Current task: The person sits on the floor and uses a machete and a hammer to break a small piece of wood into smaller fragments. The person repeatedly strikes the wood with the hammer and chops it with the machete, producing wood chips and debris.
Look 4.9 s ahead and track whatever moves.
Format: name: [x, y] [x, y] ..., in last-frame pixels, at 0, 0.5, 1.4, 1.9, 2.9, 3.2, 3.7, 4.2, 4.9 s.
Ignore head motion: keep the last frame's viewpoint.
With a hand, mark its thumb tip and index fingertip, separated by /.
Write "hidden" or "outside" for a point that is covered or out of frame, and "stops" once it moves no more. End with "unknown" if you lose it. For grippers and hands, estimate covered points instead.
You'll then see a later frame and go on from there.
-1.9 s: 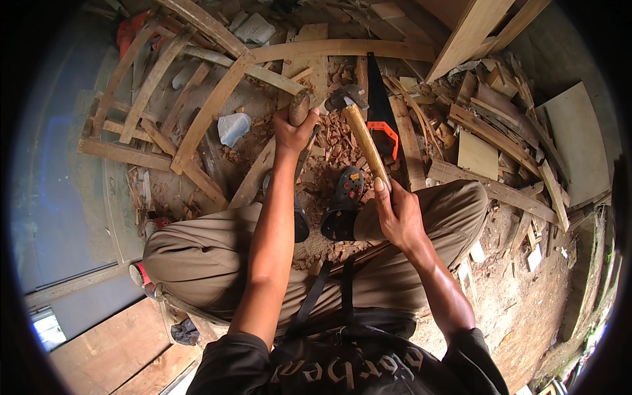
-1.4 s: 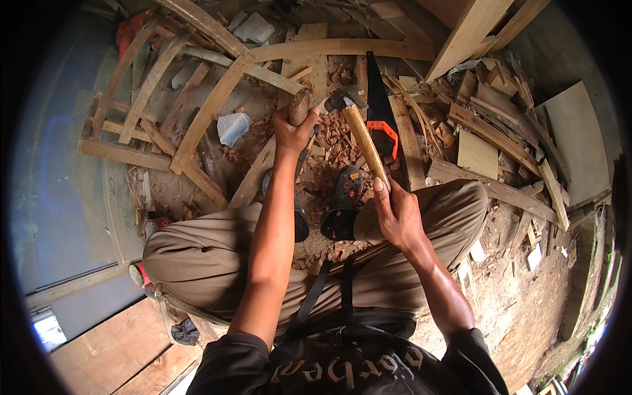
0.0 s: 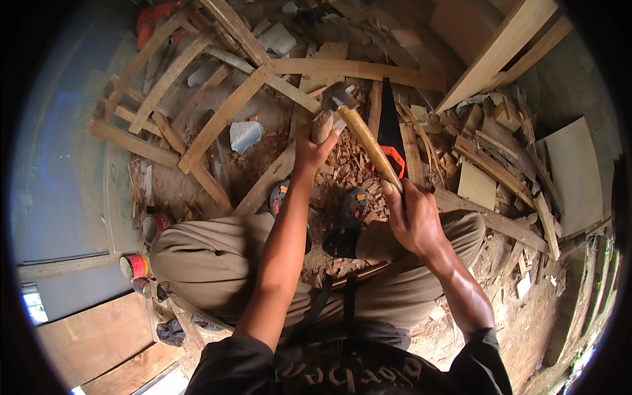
claw hammer with wooden handle: [366, 140] [434, 123] [412, 96] [365, 131] [364, 130] [367, 146] [415, 166] [422, 175] [415, 175]
machete with wooden handle: [318, 143] [326, 143] [316, 138] [317, 139] [319, 138] [316, 139] [314, 138] [320, 130] [321, 147]
left hand: [338, 129]/[336, 131] [342, 133]/[338, 136] [334, 129]/[330, 127] [332, 127]/[328, 126] [337, 131]/[333, 126] [332, 126]/[327, 121] [326, 122]/[326, 130] [317, 104]/[306, 110] [342, 132]/[332, 140]
right hand: [387, 188]/[396, 195] [400, 184]/[405, 180] [395, 167]/[400, 177] [385, 175]/[395, 180] [387, 178]/[394, 189] [383, 184]/[393, 196] [412, 200]/[407, 217] [418, 199]/[406, 219] [413, 196]/[403, 218]

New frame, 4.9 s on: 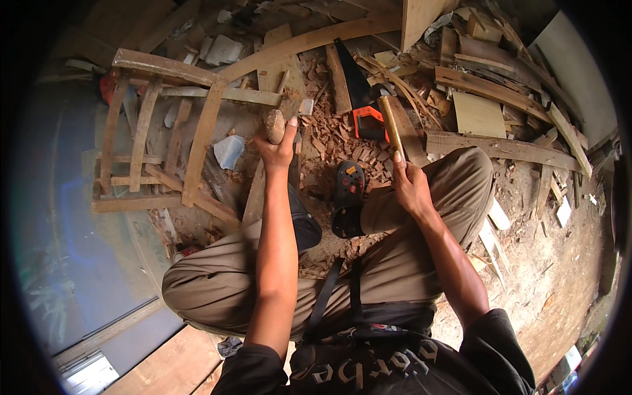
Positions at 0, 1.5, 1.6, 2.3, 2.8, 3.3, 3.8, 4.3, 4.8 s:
claw hammer with wooden handle: [392, 130] [319, 142] [324, 130] [304, 120] [293, 122] [266, 92] [282, 136] [281, 7] [277, 129]
machete with wooden handle: [278, 143] [288, 144] [289, 142] [286, 139] [275, 141] [269, 140] [273, 141] [271, 134] [287, 127]
left hand: [291, 120]/[286, 131] [299, 123]/[298, 127] [301, 123]/[301, 128] [299, 121]/[299, 124] [286, 122]/[282, 136] [279, 118]/[279, 128] [279, 117]/[278, 117] [284, 121]/[279, 115] [296, 118]/[292, 112]
right hand: [396, 155]/[397, 180] [334, 173]/[351, 178] [340, 167]/[357, 173] [323, 154]/[346, 162] [305, 156]/[330, 161] [290, 138]/[324, 152] [303, 156]/[329, 163] [277, 121]/[313, 151] [299, 159]/[330, 165]

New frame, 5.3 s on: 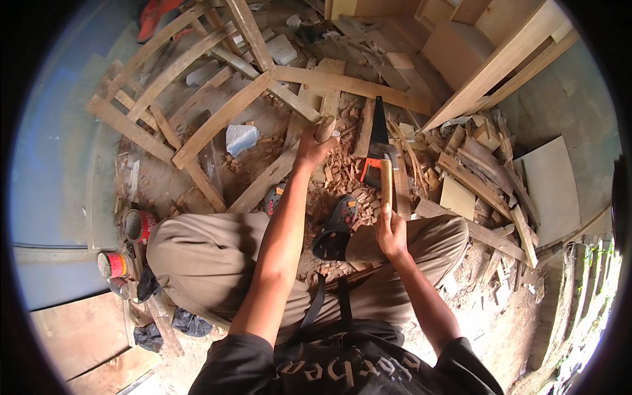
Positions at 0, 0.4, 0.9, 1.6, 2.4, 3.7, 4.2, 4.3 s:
claw hammer with wooden handle: [386, 185] [402, 199] [388, 197] [388, 198] [416, 189] [428, 204] [508, 192] [500, 195]
machete with wooden handle: [320, 141] [308, 141] [288, 136] [348, 172] [375, 196] [367, 198] [431, 180] [426, 189]
narrow dark piece of wood: [311, 176] [311, 176] [311, 176] [303, 186] [296, 193] [298, 210] [299, 211] [300, 220]
left hand: [336, 137]/[331, 136] [316, 126]/[312, 128] [281, 115]/[276, 116] [362, 174]/[357, 163] [309, 201]/[291, 183] [317, 202]/[297, 187] [321, 203]/[303, 187] [324, 202]/[308, 194]
right hand: [384, 206]/[379, 223] [398, 213]/[388, 231] [387, 211]/[380, 233] [385, 203]/[374, 222] [392, 195]/[390, 202] [384, 212]/[390, 210] [464, 193]/[464, 196] [460, 198]/[461, 202]

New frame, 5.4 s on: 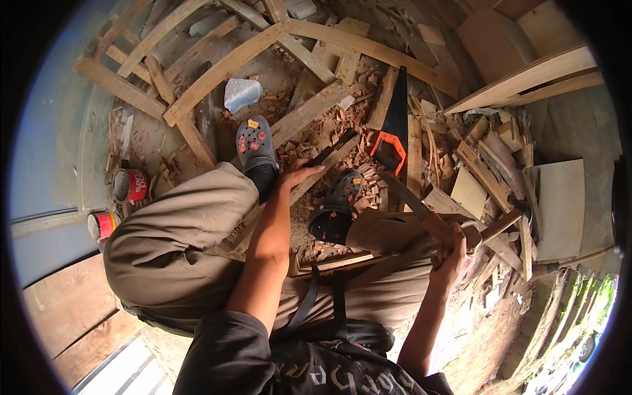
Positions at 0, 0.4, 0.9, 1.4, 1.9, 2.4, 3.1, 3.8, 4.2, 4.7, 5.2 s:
claw hammer with wooden handle: [496, 228] [491, 220] [469, 183] [443, 127] [428, 111] [402, 85] [392, 79] [374, 62] [374, 64] [377, 66] [409, 77]
machete with wooden handle: [426, 215] [420, 212] [399, 185] [379, 148] [366, 142] [351, 129] [346, 121] [335, 109] [343, 105] [346, 106] [338, 113]
narrow dark piece of wood: [296, 188] [291, 188] [290, 189] [287, 188] [284, 191] [287, 193] [302, 168] [310, 167] [310, 167] [310, 167] hidden
left hand: [326, 170]/[310, 160] [314, 160]/[304, 157] [318, 171]/[303, 155] [318, 171]/[310, 149] [316, 168]/[308, 150] [320, 171]/[312, 148] [316, 167]/[310, 144] [339, 132]/[338, 110] [356, 122]/[356, 104] [360, 116]/[358, 101] [356, 122]/[348, 121]
right hand: [461, 228]/[457, 228] [449, 223]/[454, 226] [429, 185]/[433, 189] [406, 140]/[407, 143] [390, 125]/[387, 129] [362, 103]/[363, 114] [339, 94]/[345, 115] [328, 89]/[345, 108] [325, 93]/[349, 107] [327, 94]/[351, 105] [409, 111]/[401, 135]

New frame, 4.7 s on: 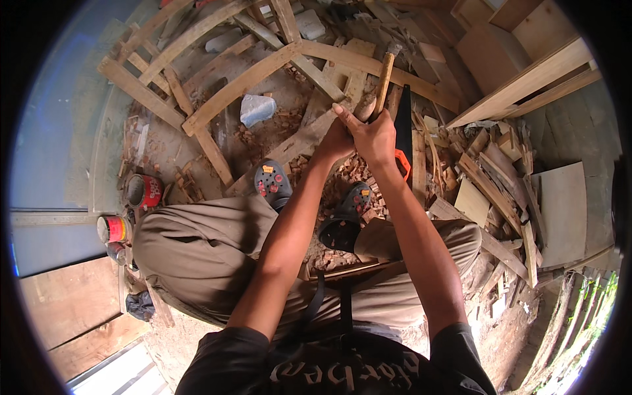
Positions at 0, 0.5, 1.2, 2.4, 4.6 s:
claw hammer with wooden handle: [383, 84] [410, 92] [519, 62] [476, 118] [392, 126]
left hand: [369, 131]/[367, 117] [365, 136]/[358, 135] [358, 137]/[353, 135] [367, 140]/[361, 136] [368, 117]/[365, 113]
right hand: [339, 110]/[360, 120] [411, 121]/[405, 143] [488, 121]/[451, 149] [475, 131]/[452, 165] [424, 139]/[429, 153]

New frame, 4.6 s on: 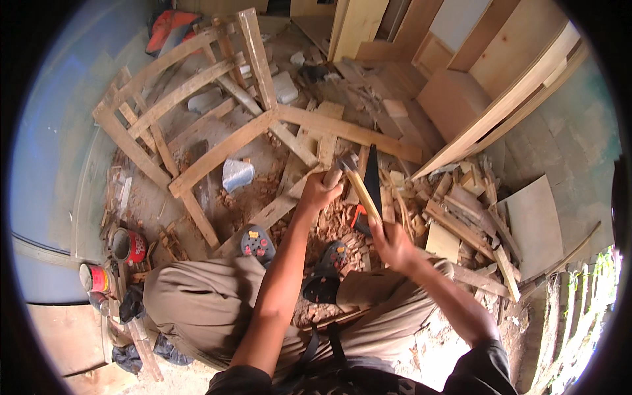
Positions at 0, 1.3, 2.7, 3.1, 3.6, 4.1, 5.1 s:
claw hammer with wooden handle: [361, 193] [473, 105] [395, 160] [358, 209] [349, 224] [347, 226] [346, 231]
machete with wooden handle: [327, 187] [308, 182] [321, 184] [301, 180] [289, 177] [273, 175] [313, 180]
left hand: [338, 182]/[335, 177] [324, 181]/[318, 181] [334, 186]/[329, 182] [318, 178]/[312, 178] [300, 166]/[293, 167] [265, 152]/[263, 153] [328, 182]/[319, 180]
right hand: [389, 201]/[394, 211] [458, 148]/[427, 183] [394, 192]/[384, 220] [359, 227]/[357, 250] [351, 236]/[357, 248] [348, 240]/[354, 251] [356, 228]/[361, 227]

